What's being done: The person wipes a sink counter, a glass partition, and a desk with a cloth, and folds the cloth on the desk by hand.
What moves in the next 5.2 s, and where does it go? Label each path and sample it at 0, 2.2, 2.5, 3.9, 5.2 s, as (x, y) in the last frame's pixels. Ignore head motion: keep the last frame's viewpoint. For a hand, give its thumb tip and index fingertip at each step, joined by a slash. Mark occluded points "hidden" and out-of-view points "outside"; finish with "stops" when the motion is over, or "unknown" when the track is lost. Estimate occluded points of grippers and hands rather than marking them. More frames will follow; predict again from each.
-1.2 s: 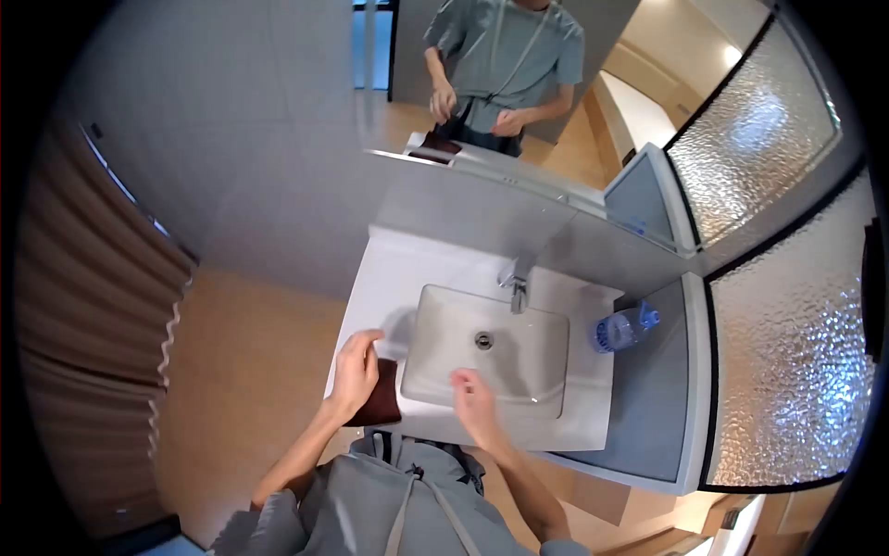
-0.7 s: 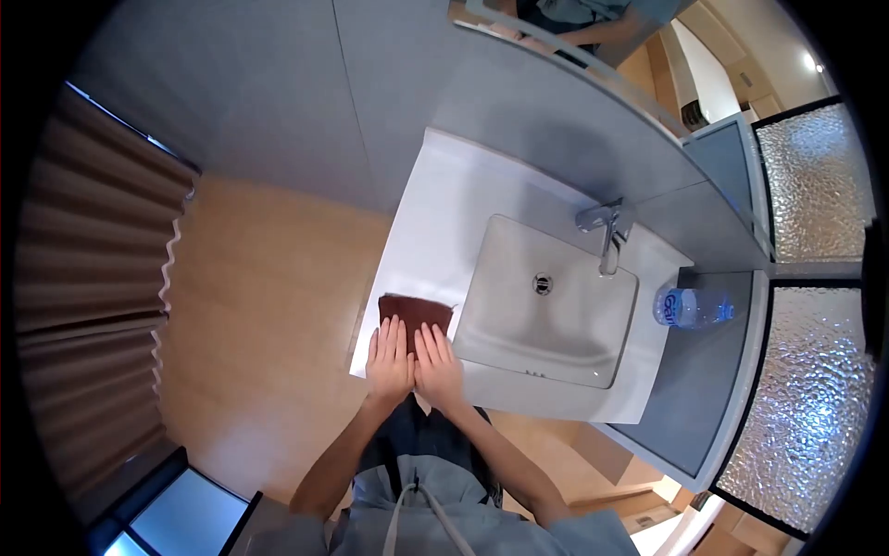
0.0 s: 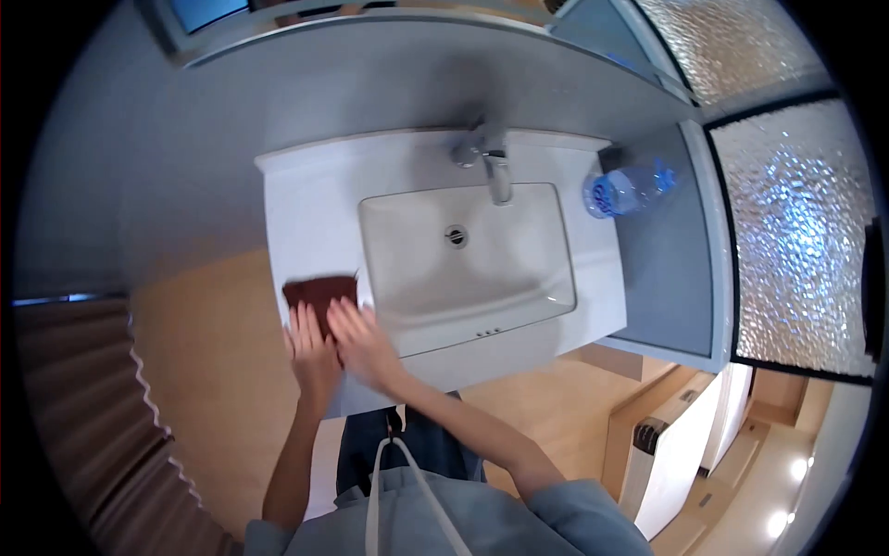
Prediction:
dark brown cloth: (321, 302) hidden (749, 389) (851, 401) hidden

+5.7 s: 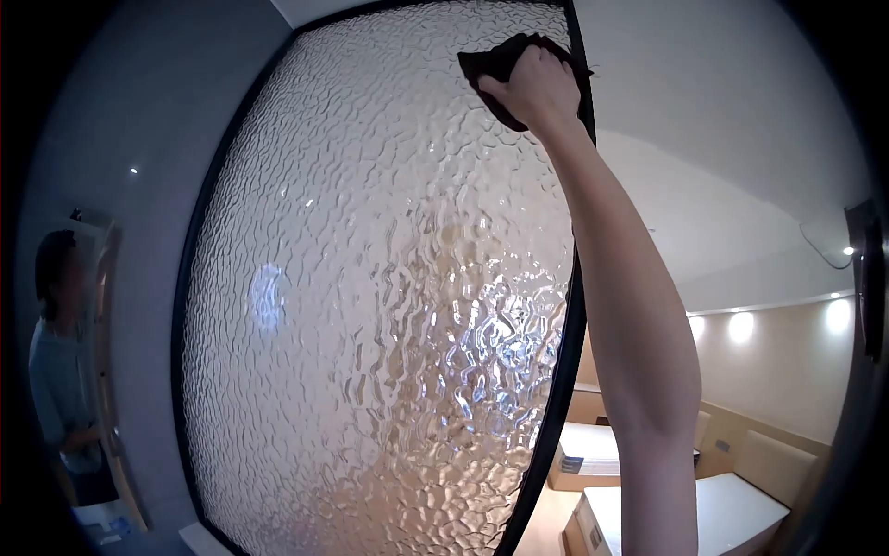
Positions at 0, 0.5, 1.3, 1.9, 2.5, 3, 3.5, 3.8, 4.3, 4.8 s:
dark brown cloth: hidden (503, 88) (262, 131) (190, 292) (229, 529) (220, 334) (490, 116) (244, 312) outside (292, 358)

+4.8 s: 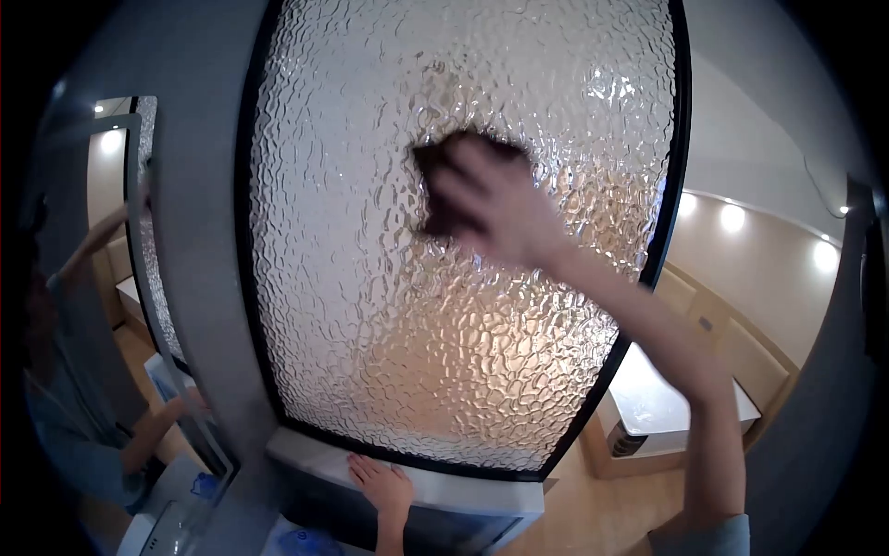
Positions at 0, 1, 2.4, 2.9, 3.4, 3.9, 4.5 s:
dark brown cloth: (465, 182) (423, 452) (543, 327) (543, 426) (513, 484) (511, 493) (505, 504)
left hand: (397, 468)/(359, 455) (393, 468)/(360, 454) (392, 467)/(362, 453) (392, 466)/(362, 452) (411, 543)/(395, 528) (502, 540)/(489, 531) (494, 529)/(490, 533)
right hand: (461, 233)/(447, 183) (443, 462)/(412, 453) (556, 357)/(530, 329) (559, 433)/(534, 419) (532, 504)/(514, 481) (522, 501)/(513, 477) (512, 483)/(514, 470)

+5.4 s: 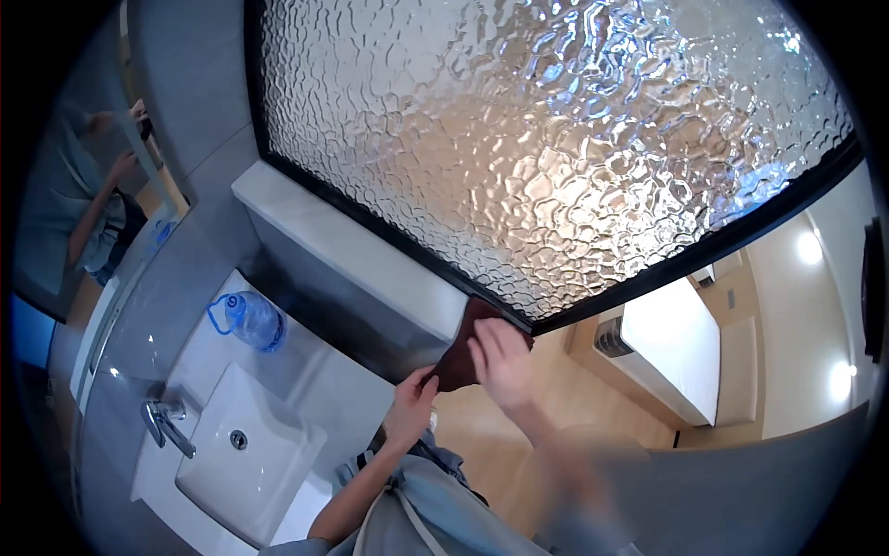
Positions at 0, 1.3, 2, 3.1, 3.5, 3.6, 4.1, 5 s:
dark brown cloth: (469, 347) (564, 359) (483, 328) (373, 255) (309, 213) (290, 199) (269, 180) (500, 321)
left hand: (436, 377)/(439, 368) (535, 361)/(554, 337) (451, 327)/(436, 329) (303, 366)/(314, 370) (266, 384)/(275, 384) (261, 389)/(268, 387) (259, 398)/(262, 396) (337, 416)/(341, 413)
right hand: (473, 339)/(482, 316) (514, 368)/(530, 350) (459, 355)/(493, 312) (349, 282)/(369, 230) (293, 243)/(307, 192) (274, 229)/(289, 179) (260, 208)/(272, 167) (469, 343)/(521, 312)

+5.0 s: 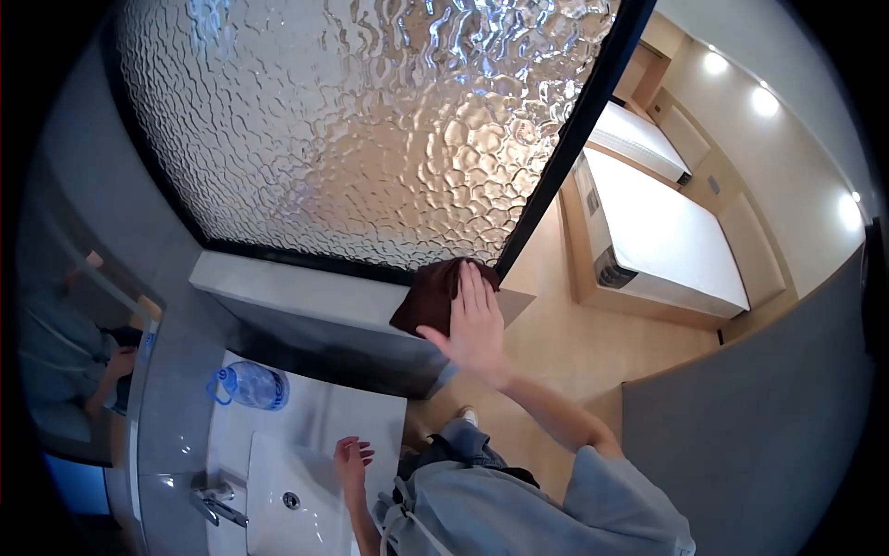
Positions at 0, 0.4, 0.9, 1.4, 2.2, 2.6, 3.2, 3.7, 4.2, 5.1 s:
dark brown cloth: (442, 296) (467, 199) (651, 40) (535, 196) (432, 130) (407, 143) (345, 180) hidden hidden (508, 252)
left hand: (352, 443)/(356, 439) (348, 455)/(351, 452) (357, 447)/(361, 446) (397, 385)/(404, 381) (480, 314)/(481, 306) (508, 249)/(463, 237) (511, 205)/(513, 194) (500, 223)/(503, 225) (512, 217)/(512, 217) (574, 232)/(527, 254)
right hand: (423, 328)/(458, 279) (429, 213)/(470, 190) (636, 40)/(648, 23) (554, 187)/(543, 185) (476, 210)/(473, 205) (414, 260)/(403, 252) (329, 181)/(307, 162) unknown

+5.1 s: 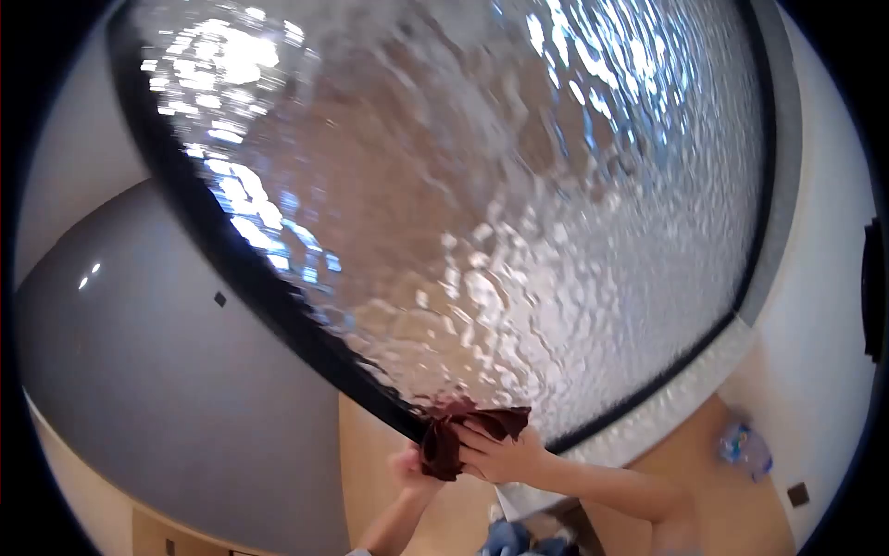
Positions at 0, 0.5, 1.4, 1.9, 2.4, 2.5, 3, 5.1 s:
dark brown cloth: (465, 436) (577, 312) (637, 418) (592, 449) (714, 522) (722, 542) (636, 481) hidden
left hand: (403, 450)/(442, 413) (436, 444)/(395, 418) (424, 415)/(439, 397) (427, 408)/(442, 392) (414, 408)/(435, 389) (410, 406)/(421, 386) (456, 421)/(442, 400) unknown
right hand: (455, 467)/(446, 448) (542, 332)/(586, 282) (618, 439)/(631, 423) (577, 475)/(586, 458) (732, 521)/(732, 508) (722, 539)/(729, 531) (611, 497)/(628, 474) unknown

